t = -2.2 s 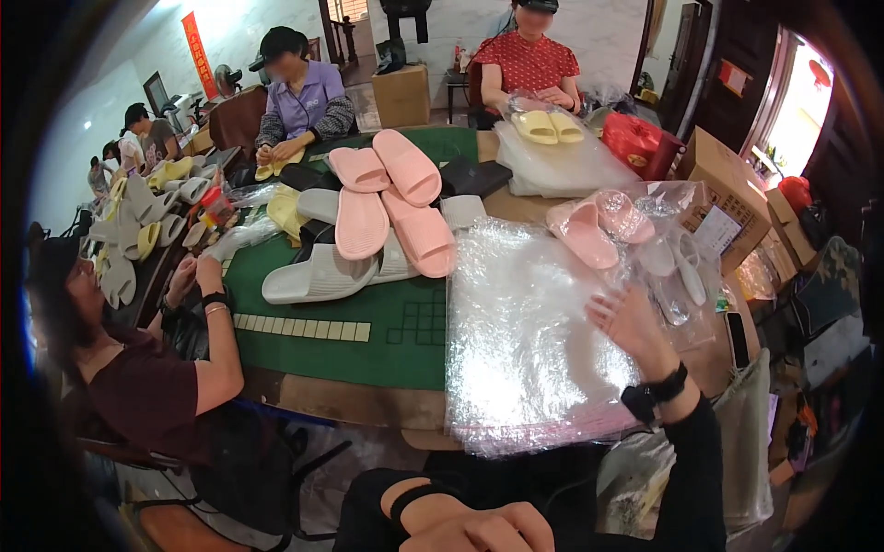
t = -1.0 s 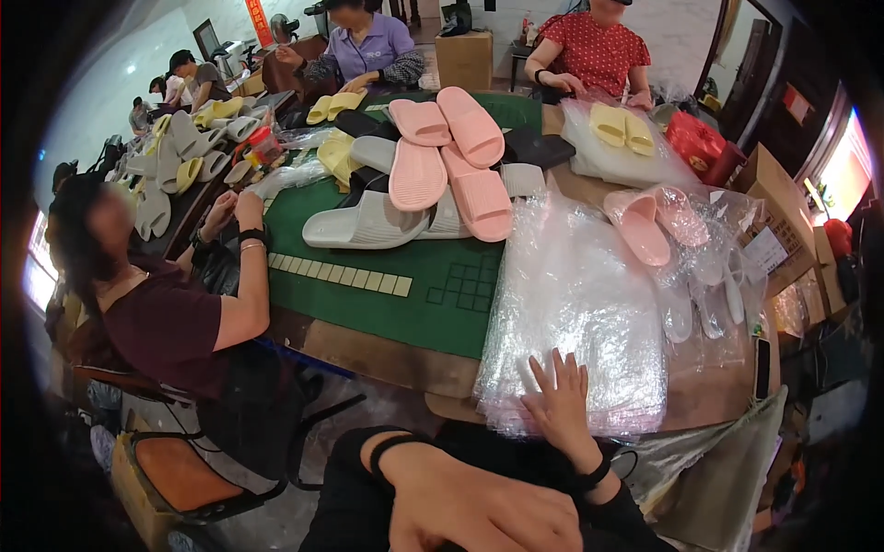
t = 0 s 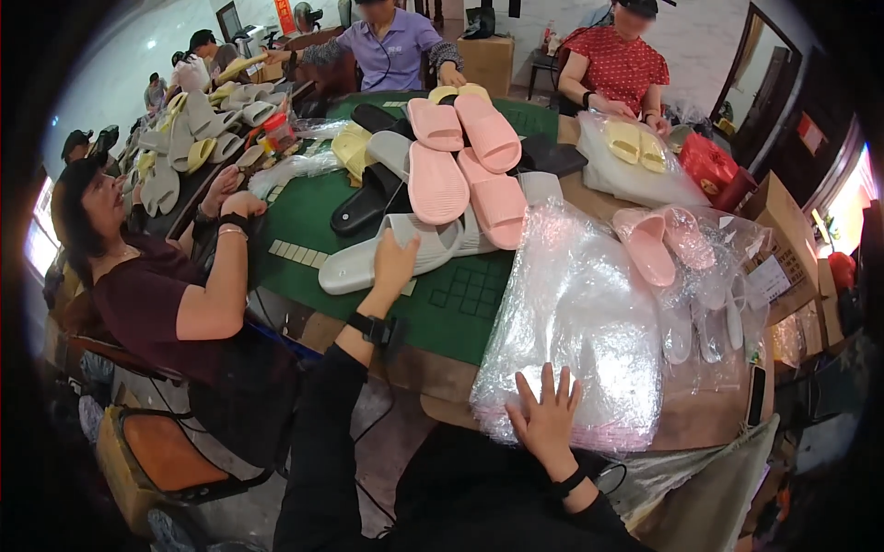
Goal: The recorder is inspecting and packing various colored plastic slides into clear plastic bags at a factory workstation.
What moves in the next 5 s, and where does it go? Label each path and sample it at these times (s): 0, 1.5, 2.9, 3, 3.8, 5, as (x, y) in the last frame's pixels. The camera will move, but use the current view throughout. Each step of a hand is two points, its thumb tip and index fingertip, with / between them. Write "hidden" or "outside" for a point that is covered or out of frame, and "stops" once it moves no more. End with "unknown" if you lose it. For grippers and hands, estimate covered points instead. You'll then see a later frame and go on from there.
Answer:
pair of light grey slides: (391, 255) (392, 283) (541, 267) (552, 265) (564, 303) (564, 303)
left hand: (417, 237)/(402, 235) (400, 292)/(382, 267) (507, 240)/(528, 237) (528, 238)/(549, 235) (546, 466)/(562, 440) (612, 438)/(640, 410)
right hand: (512, 405)/(521, 377) (523, 409)/(531, 382) (504, 407)/(514, 378) (502, 408)/(512, 379) (498, 429)/(516, 399) (507, 449)/(493, 416)

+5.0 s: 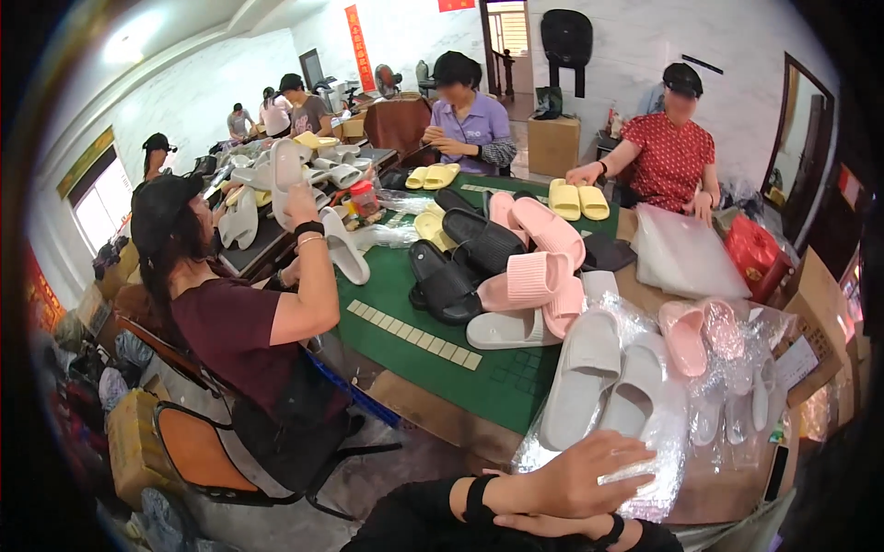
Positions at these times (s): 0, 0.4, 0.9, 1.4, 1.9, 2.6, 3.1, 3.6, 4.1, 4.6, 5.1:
pair of light grey slides: (605, 382) (605, 382) (605, 382) (605, 382) (605, 382) (605, 382) (605, 382) (605, 382) (605, 382) (605, 378) (630, 355)
left hand: (621, 497)/(646, 475) (469, 495)/(473, 486) (399, 529)/(392, 533) (414, 551)/outside (414, 532)/(404, 537) (427, 522)/(415, 528) (459, 518)/(450, 522) (585, 489)/(588, 482) (590, 328)/(597, 325) (569, 489)/(589, 470) (578, 492)/(597, 475)
right hand: (534, 505)/(527, 476) (577, 507)/(568, 484) (612, 481)/(603, 462) (596, 484)/(586, 461) (596, 479)/(585, 457) (591, 463)/(581, 441) (605, 445)/(603, 417) (604, 409)/(608, 379) (500, 503)/(484, 472) (591, 389)/(610, 372) (643, 382)/(648, 363)

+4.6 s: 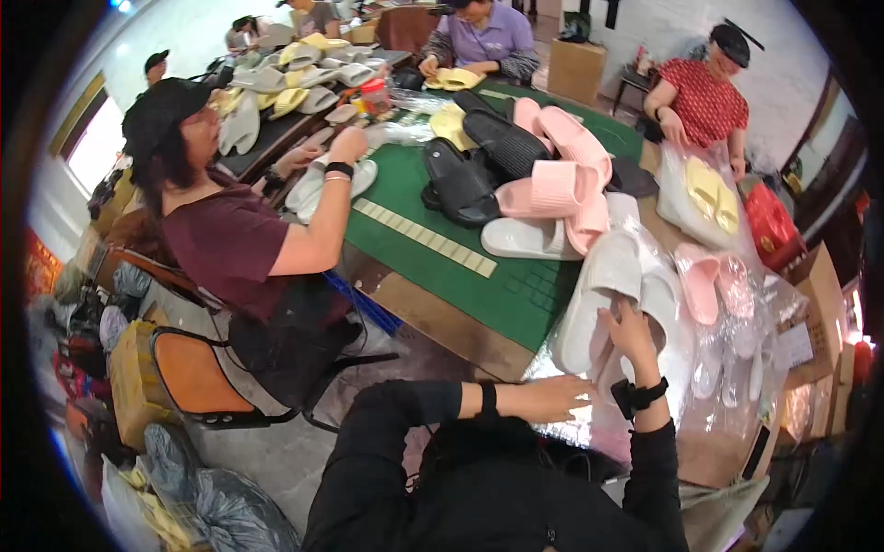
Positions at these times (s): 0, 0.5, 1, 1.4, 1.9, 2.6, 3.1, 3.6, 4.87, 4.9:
pair of light grey slides: (617, 306) (649, 287) (613, 440) (590, 478) (589, 483) (614, 465) (624, 467) (610, 457) (644, 367) (646, 362)
clear plastic bag: (608, 352) (608, 352) (608, 352) (608, 352) (663, 360) (672, 374) (665, 354) (653, 359) stops
left hand: (571, 418)/(592, 401) (578, 423)/(598, 407) (574, 428)/(593, 410) (564, 410)/(587, 396) (601, 380)/(604, 372) (627, 396)/(634, 386) (623, 381)/(629, 380) (623, 391)/(625, 386) (608, 465)/(644, 451) (605, 470)/(641, 457)
right hand: (602, 316)/(622, 301) (659, 317)/(665, 299) (635, 469)/(629, 437) (612, 507)/(599, 480) (593, 508)/(586, 483) (622, 483)/(628, 463) (625, 496)/(630, 482) (619, 480)/(621, 465) (624, 406)/(635, 399) (625, 398)/(636, 392)

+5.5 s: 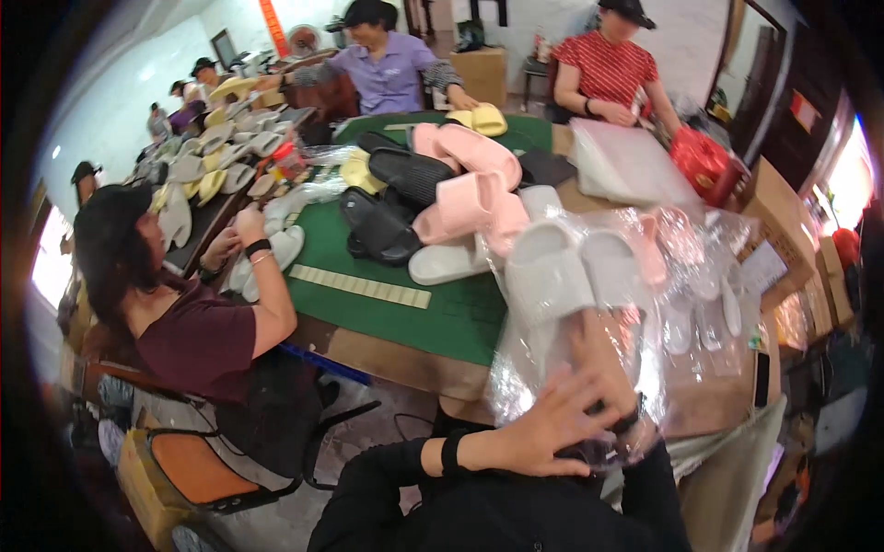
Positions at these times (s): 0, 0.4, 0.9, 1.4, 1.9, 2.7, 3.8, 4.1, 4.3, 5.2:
pair of light grey slides: (577, 283) (595, 282) (577, 309) (577, 309) (577, 309) (577, 309) (577, 309) (577, 309) (577, 309) (581, 331)
clear plastic bag: (577, 324) (593, 326) (569, 321) (570, 321) (575, 322) (577, 321) (581, 322) (586, 332) (582, 334) (598, 350)
bagged pair of pink slides: (666, 243) (666, 243) (666, 243) (666, 243) (666, 243) (666, 243) (666, 243) (666, 243) (656, 237) (602, 291)
left hand: (584, 442)/(608, 400) (579, 372)/(571, 361) (565, 354)/(581, 361) (556, 355)/(571, 367) (563, 355)/(575, 372) (562, 351)/(579, 366) (561, 383)/(573, 370) (559, 397)/(565, 369) (546, 402)/(558, 374) (534, 396)/(541, 377)
right hand: (574, 323)/(580, 315) (587, 313)/(600, 300) (578, 463)/(561, 438) outside outside outside (581, 412)/(581, 394) (661, 289)/(672, 260) (665, 277)/(665, 267) (585, 386)/(572, 355)

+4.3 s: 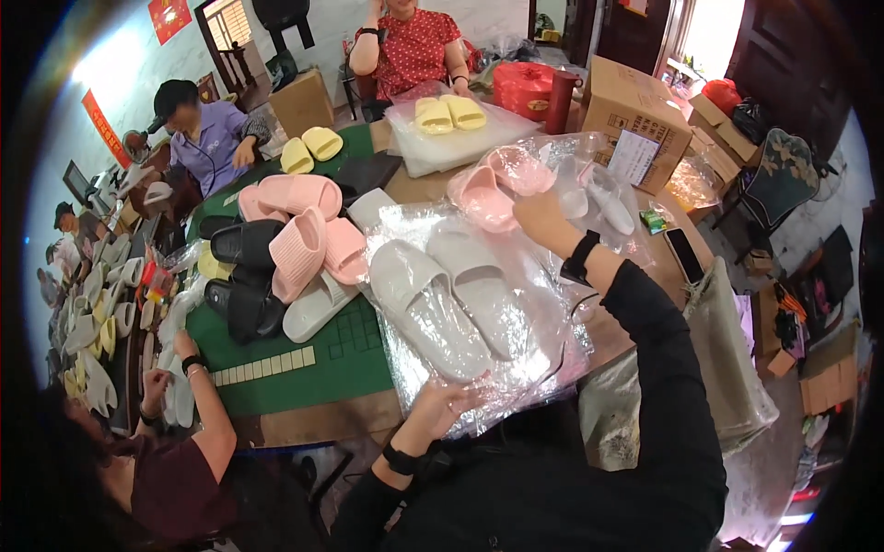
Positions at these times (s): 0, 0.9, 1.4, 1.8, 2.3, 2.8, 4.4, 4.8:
pair of light grey slides: (449, 301) (463, 313) (637, 239) (721, 407) (676, 408) (659, 393) hidden hidden
clear plastic bag: (467, 315) (479, 329) (647, 250) (723, 410) (678, 409) (660, 395) hidden hidden
bagged pair of pink slides: (501, 185) (460, 272) (722, 190) (757, 356) (714, 401) hidden hidden hidden
left hand: (466, 394)/(466, 361) (451, 395)/(451, 372) (519, 421)/(517, 383) (600, 446)/(608, 427) (590, 457)/(596, 438) (585, 449)/(595, 429) (539, 401)/(535, 381) (539, 406)/(536, 380)
right hand: (527, 218)/(524, 208) (488, 367)/(453, 347) (730, 321)/(755, 300) (775, 437)/(792, 425) (688, 410)/(702, 390) (672, 400)/(680, 382) (613, 358)/(612, 349) (604, 373)/(605, 364)

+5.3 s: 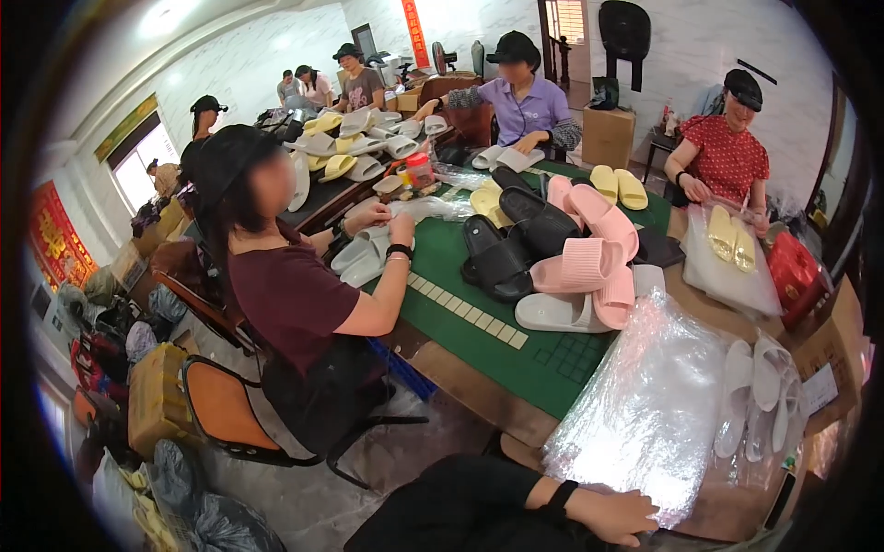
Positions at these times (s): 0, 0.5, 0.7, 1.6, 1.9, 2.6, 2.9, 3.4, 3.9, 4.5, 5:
bunch of bagged grey slides: (757, 396) (757, 396) (757, 396) (757, 396) (757, 396) (760, 391) (770, 390) (760, 546) outside outside hidden
left hand: (631, 545)/(654, 525) outside outside outside outside outside outside outside outside outside outside
right hand: (646, 548)/(652, 545) outside outside (720, 539)/(756, 518) (754, 414)/(793, 380) (716, 440)/(735, 410) (741, 433)/(753, 418) unknown

